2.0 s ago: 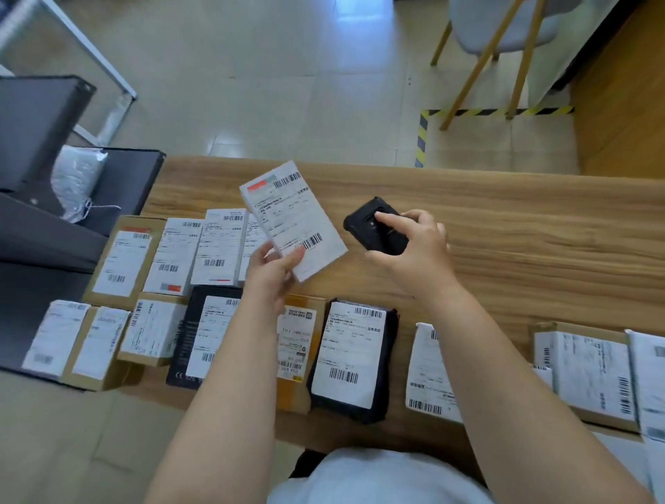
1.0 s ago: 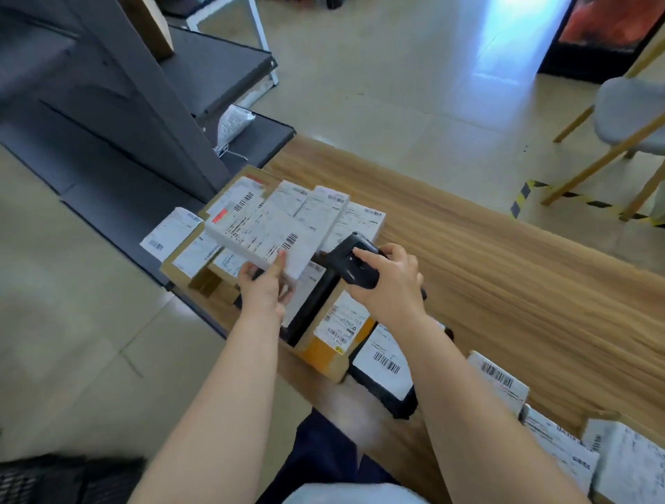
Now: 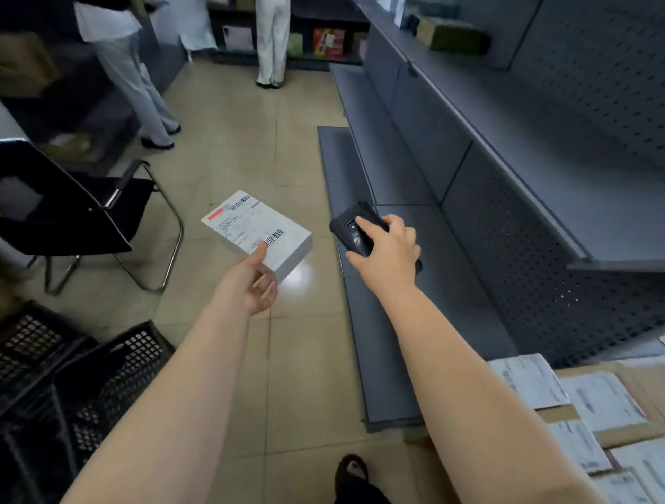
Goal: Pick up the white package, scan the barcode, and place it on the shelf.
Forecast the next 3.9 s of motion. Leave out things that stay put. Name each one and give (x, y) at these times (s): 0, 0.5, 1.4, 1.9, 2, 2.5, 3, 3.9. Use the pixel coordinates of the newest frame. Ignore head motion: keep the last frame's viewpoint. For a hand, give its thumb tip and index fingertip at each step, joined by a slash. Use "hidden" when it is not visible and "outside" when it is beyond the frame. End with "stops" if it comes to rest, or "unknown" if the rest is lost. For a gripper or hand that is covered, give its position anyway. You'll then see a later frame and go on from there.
black handheld barcode scanner: (359, 230) (344, 58) (490, 0) (505, 16) (503, 15) (489, 22) (525, 67) outside
white box with red-topped label: (257, 234) (275, 72) (460, 44) (475, 55) (480, 41) (473, 38) (469, 46) (469, 46)
left hand: (269, 239)/(267, 250) (285, 66)/(281, 81) (451, 26)/(442, 36) (473, 31)/(480, 28) (470, 47)/(480, 41) (459, 46)/(476, 36) (493, 84)/(521, 82) outside
right hand: (351, 251)/(358, 216) (337, 74)/(344, 47) (474, 14)/outside (488, 27)/(517, 9) (487, 25)/(517, 8) (472, 32)/(502, 15) (501, 80)/(545, 61) outside

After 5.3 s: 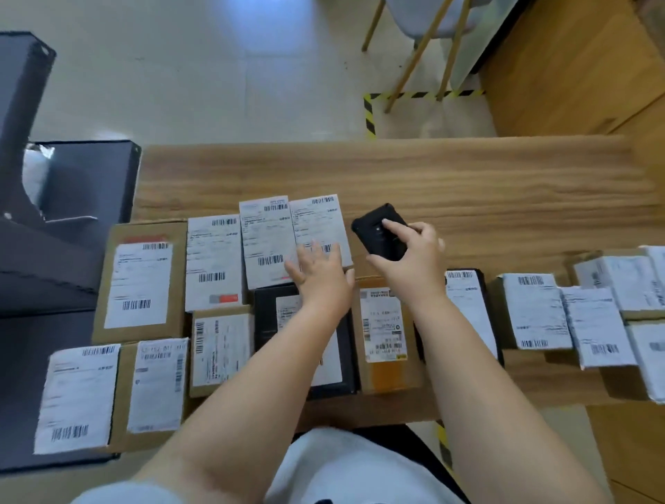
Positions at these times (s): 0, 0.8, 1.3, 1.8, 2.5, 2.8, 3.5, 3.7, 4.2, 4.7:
black handheld barcode scanner: (380, 232) (428, 215) (421, 228) (376, 269) outside hidden hidden hidden hidden hidden
thin white box: (320, 229) (367, 216) (329, 201) (259, 232) outside hidden hidden hidden hidden hidden
left hand: (350, 267)/(332, 240) (374, 233)/(342, 217) (358, 239)/(322, 226) (300, 271)/(257, 267) outside unknown
right hand: (370, 252)/(385, 219) (423, 234)/(425, 203) (426, 250)/(415, 214) (387, 291)/(365, 254) outside unknown

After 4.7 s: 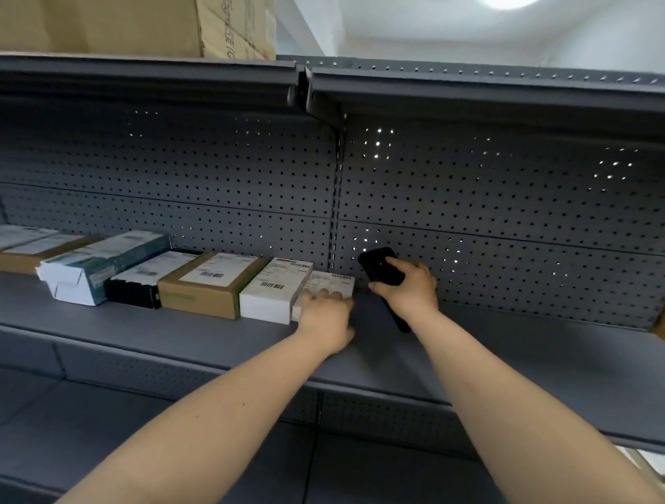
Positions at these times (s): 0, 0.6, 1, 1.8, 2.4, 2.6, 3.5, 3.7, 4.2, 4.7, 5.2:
black handheld barcode scanner: (381, 268) (593, 291) outside outside outside outside outside outside outside outside outside
white box with pink marking: outside outside outside outside outside outside outside (664, 396) (657, 386) (663, 414) outside
left hand: (350, 324)/(346, 305) (523, 328)/(523, 298) outside outside outside outside outside outside outside/(663, 398) outside outside
right hand: (371, 281)/(388, 255) (580, 308)/(604, 277) outside outside outside outside outside outside outside outside outside

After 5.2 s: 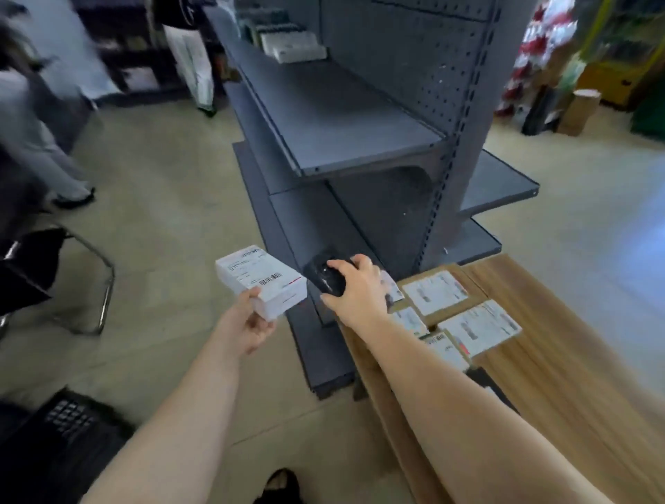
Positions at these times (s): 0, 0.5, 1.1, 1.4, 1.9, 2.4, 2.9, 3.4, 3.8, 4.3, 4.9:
black handheld barcode scanner: (328, 272) (133, 135) outside outside (317, 23) (307, 20) (315, 37) (329, 176) (407, 432) (515, 412) (543, 383)
white box with pink marking: (261, 281) (41, 161) (214, 16) (277, 28) (314, 62) (314, 51) (310, 56) stops
left hand: (266, 290)/(264, 293) (33, 162)/(36, 169) (194, 10)/(196, 22) (252, 17)/(254, 29) (290, 48)/(292, 55) (291, 64)/(304, 53) (296, 66)/(316, 52) (321, 189)/(360, 172) (391, 376)/(433, 362) (476, 384)/(490, 357) (485, 353)/(452, 310)
right hand: (322, 294)/(328, 261) (130, 158)/(134, 127) (225, 3)/outside outside (308, 37)/(325, 17) (298, 29)/(316, 11) (303, 50)/(325, 29) (311, 187)/(348, 173) (372, 422)/(428, 447) (481, 404)/(527, 412) (521, 385)/(550, 378)

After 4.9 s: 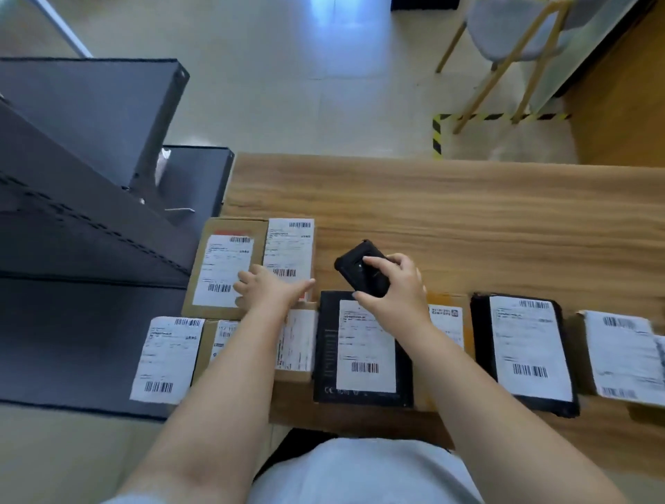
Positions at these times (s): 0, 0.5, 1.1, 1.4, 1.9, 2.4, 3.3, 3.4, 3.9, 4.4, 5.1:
black handheld barcode scanner: (364, 268) (372, 248) (379, 241) (358, 234) (335, 246) (320, 237) outside outside hidden hidden outside
white box with red and grey corner stripe: (289, 255) (301, 253) (329, 248) (289, 207) (264, 188) (239, 225) outside hidden hidden outside outside
left hand: (312, 280)/(253, 273) (323, 269)/(272, 260) (319, 251)/(311, 246) (291, 233)/(273, 220) (276, 227)/(248, 205) (241, 235)/(241, 238) outside unknown
right hand: (355, 290)/(363, 257) (364, 269)/(372, 239) (369, 260)/(380, 229) (352, 256)/(357, 223) (331, 267)/(329, 231) (317, 268)/(315, 224) outside outside unknown

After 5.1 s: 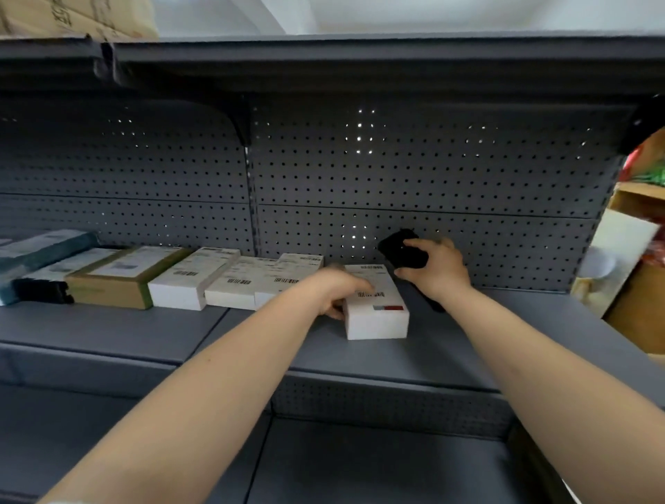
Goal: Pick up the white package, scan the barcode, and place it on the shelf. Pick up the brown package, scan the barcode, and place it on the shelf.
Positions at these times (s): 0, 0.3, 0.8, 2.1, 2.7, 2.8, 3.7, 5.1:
black handheld barcode scanner: (404, 250) (411, 247) (420, 267) outside (658, 413) (643, 408) (613, 384) (646, 368)
white box with red and grey corner stripe: (374, 301) (364, 289) (342, 277) hidden hidden hidden hidden hidden
flat brown cardboard box: (551, 406) (551, 406) (551, 406) (551, 406) (551, 406) (551, 406) (557, 403) (554, 336)
left hand: (377, 290)/(356, 281) (416, 328)/(406, 290) (379, 312)/(380, 288) outside (612, 434)/(567, 420) (605, 434)/(559, 425) (582, 421)/(534, 415) (576, 363)/(553, 358)
right hand: (395, 269)/(406, 239) (399, 263)/(412, 234) (411, 283)/(423, 253) outside (664, 428)/(650, 406) (652, 423)/(634, 401) (618, 395)/(605, 379) (656, 380)/(636, 363)

